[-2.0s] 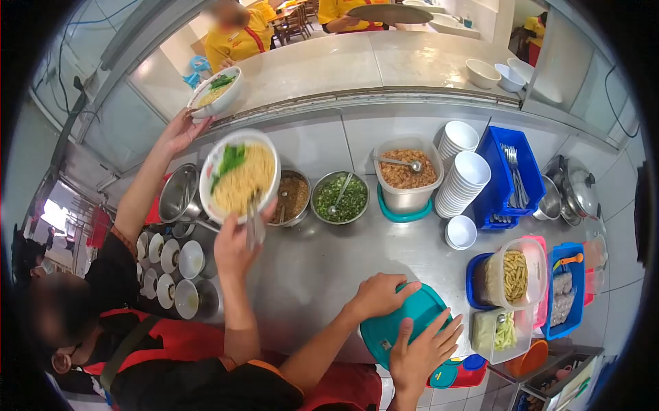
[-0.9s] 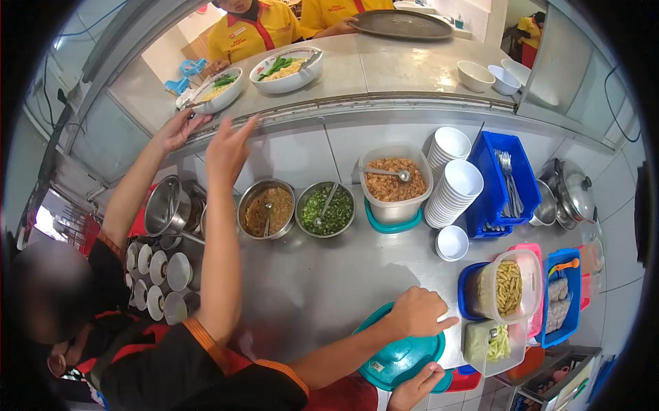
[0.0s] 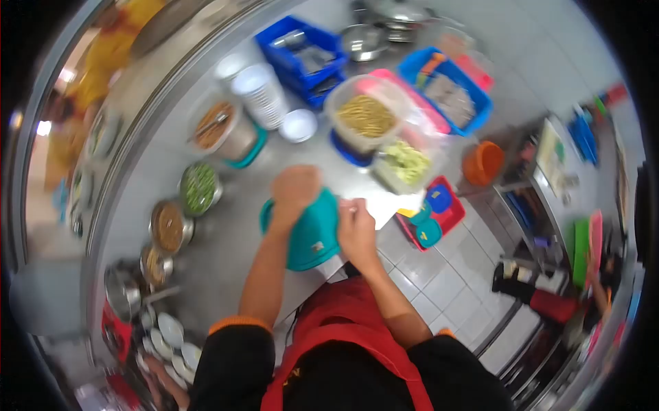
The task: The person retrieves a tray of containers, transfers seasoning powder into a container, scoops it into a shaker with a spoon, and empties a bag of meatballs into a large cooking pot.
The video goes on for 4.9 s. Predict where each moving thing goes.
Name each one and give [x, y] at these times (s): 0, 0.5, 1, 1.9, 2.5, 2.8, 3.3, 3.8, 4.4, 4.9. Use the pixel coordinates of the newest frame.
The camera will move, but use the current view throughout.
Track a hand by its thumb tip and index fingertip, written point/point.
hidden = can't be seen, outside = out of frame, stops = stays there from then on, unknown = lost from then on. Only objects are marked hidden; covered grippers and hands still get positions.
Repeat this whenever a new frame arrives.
plastic container with teal lid: [306, 231] [310, 248] [378, 304] [450, 302] [460, 228] [460, 225] [464, 222] [449, 218] stops
white and yellow unfolded paper box: [399, 204] [399, 204] [399, 204] [399, 204] [395, 190] [400, 181] [399, 181] [391, 180] [401, 180] [401, 180]
left hand: [314, 173]/[308, 180] [295, 197]/[295, 212] [385, 254]/[372, 260] [450, 281]/[443, 281] [384, 204]/[373, 206] [387, 194]/[379, 193] [399, 181]/[390, 173] [391, 178]/[393, 162] [433, 226]/[429, 217] [431, 284]/[405, 284]
right hand: [346, 202]/[347, 209] [344, 207]/[337, 222] [418, 276]/[407, 279] [442, 317]/[446, 315] [466, 237]/[468, 237] [462, 234]/[463, 233] [462, 236]/[463, 236] [447, 233]/[446, 233] [452, 258]/[453, 256] [467, 269]/[464, 262]

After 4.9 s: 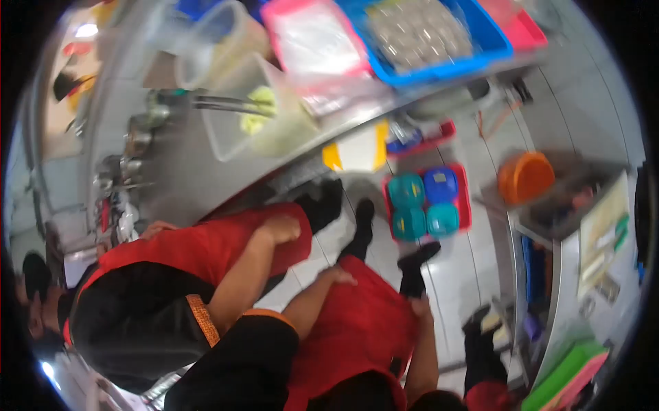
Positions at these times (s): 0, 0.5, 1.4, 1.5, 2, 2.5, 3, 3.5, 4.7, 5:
blue lid with yellow label: [441, 185] [441, 185] [450, 199] [459, 225] [553, 400] [581, 357] [600, 360] [562, 379] [556, 364] [556, 364]
translucent container of seasoning powder: hidden hidden [469, 190] [484, 209] [552, 407] [576, 365] [584, 348] [573, 357] [388, 358] [301, 358]
left hand: [355, 284]/[336, 268] [359, 279]/[336, 266] [398, 232]/[394, 220] [423, 234]/[414, 216] [557, 388]/[558, 383] [590, 345]/[586, 343] [577, 357]/[579, 346] [544, 367]/[556, 355] [367, 374]/[364, 364] [304, 378]/[299, 376]
right hand: [408, 296]/[415, 284] [412, 292]/[427, 288] [468, 211]/[472, 207] [482, 235]/[485, 229] outside [554, 382]/[561, 376] [576, 382]/[582, 374] [556, 391]/[560, 382] [493, 306]/[482, 311] unknown

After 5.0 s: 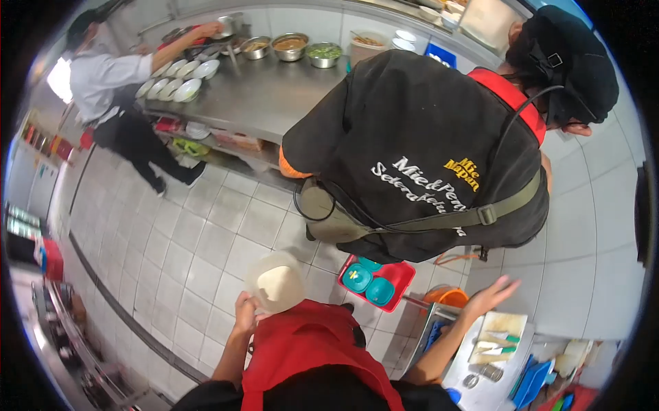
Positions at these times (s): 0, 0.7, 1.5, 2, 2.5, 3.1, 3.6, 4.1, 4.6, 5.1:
translucent container of seasoning powder: [276, 283] [186, 152] [248, 83] [265, 76] [265, 74] [266, 75] [251, 124] [238, 183] [259, 308] [394, 408]
metal spoon: hidden hidden hidden hidden hidden [402, 104] [369, 155] [304, 257] [227, 374] [387, 405]
left hand: [260, 302]/[257, 298] [164, 167]/[161, 163] [227, 84]/[230, 82] [242, 72]/[246, 71] stops
right hand: [506, 277]/[518, 281] [251, 98]/[267, 80] [419, 93]/[425, 100] [407, 89]/[409, 91] [413, 95]/[419, 98] [397, 97]/[394, 101] unknown

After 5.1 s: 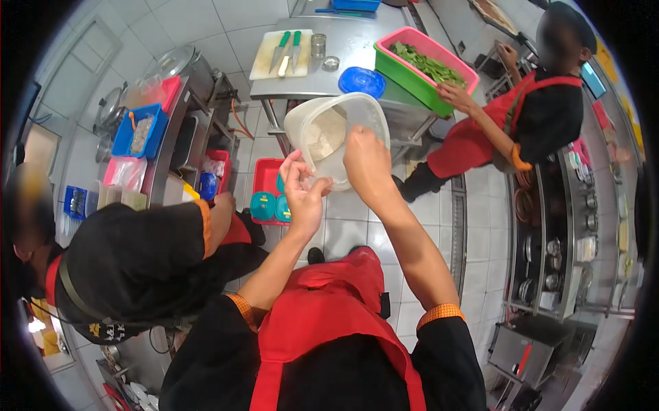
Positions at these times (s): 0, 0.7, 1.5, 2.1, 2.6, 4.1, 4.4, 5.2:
translucent container of seasoning powder: [335, 137] [308, 46] [277, 21] [264, 24] [249, 26] [287, 11] [286, 16] [280, 14]
metal spoon: [341, 145] [298, 67] [288, 20] [324, 19] [326, 40] [285, 21] [289, 32] [284, 13]
left hand: [330, 181]/[313, 177] [315, 69]/[302, 68] [280, 36]/[269, 36] [267, 38]/[257, 38] [252, 41]/[241, 43] [296, 29]/[286, 28] [298, 33]/[289, 30] [279, 26]/[272, 27]
right hand: [356, 148]/[357, 142] [308, 58]/[304, 64] [306, 14]/[306, 19] [340, 14]/[343, 19] [334, 33]/[338, 35] [293, 23]/[294, 22] [293, 28]/[292, 31] [297, 10]/[297, 13]

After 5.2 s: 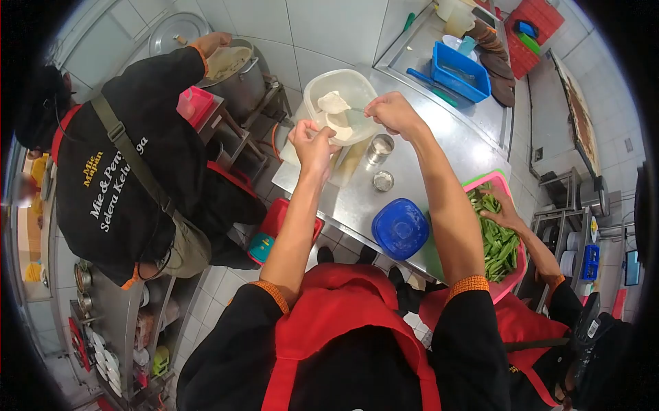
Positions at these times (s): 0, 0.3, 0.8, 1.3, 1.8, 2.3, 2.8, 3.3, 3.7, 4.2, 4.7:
translucent container of seasoning powder: [341, 107] [342, 104] [339, 97] [319, 97] [309, 101] [287, 164] [287, 238] [277, 212] [289, 202] [312, 157] [336, 141]
metal spoon: [348, 108] [359, 105] [372, 100] [410, 131] [400, 139] [383, 145] [383, 147] [385, 136] [386, 132] [391, 101] [322, 148]
left hand: [331, 131]/[319, 130] [334, 126]/[322, 125] [335, 116]/[323, 114] [313, 117]/[300, 117] [296, 126]/[286, 125] [268, 198]/[258, 196] [268, 266]/[259, 259] [256, 241]/[249, 234] [262, 229]/[256, 222] [290, 184]/[282, 179] [321, 171]/[310, 165]
right hand: [368, 112]/[367, 115] [378, 109]/[378, 113] [394, 105]/[392, 108] [428, 137]/[426, 141] [416, 135]/[419, 140] [390, 138]/[390, 131] [395, 140]/[396, 133] [396, 131]/[397, 123] [397, 128]/[401, 121] [416, 106]/[419, 109] [332, 148]/[336, 150]

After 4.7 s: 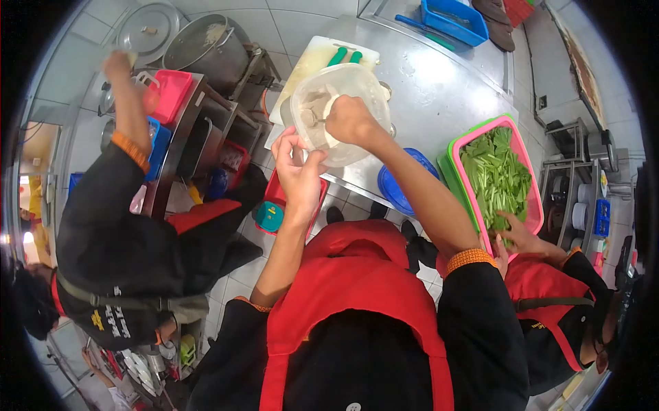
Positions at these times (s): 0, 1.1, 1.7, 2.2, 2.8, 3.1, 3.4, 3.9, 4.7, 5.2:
translucent container of seasoning powder: [338, 113] [307, 85] [297, 89] [291, 94] [295, 97] [303, 101] [316, 106] [498, 138] [501, 146] [501, 146]
metal spoon: [320, 120] [391, 77] [391, 90] [392, 85] [392, 90] [395, 89] [407, 82] [549, 147] [489, 190] [485, 197]
left hand: [324, 152]/[310, 146] [296, 107]/[286, 107] [285, 119]/[273, 119] [278, 124]/[266, 125] [280, 128]/[268, 125] [283, 131]/[275, 128] [290, 137]/[283, 133] [472, 135]/[465, 127] [470, 149]/[458, 142] [393, 203]/[392, 204]
right hand: [332, 119]/[336, 119] [421, 81]/[420, 85] [404, 81]/[405, 73] [406, 79]/[406, 69] [407, 84]/[409, 76] [409, 87]/[413, 80] [426, 85]/[430, 83] [544, 176]/[541, 176] [485, 204]/[486, 204] [432, 219]/[432, 204]

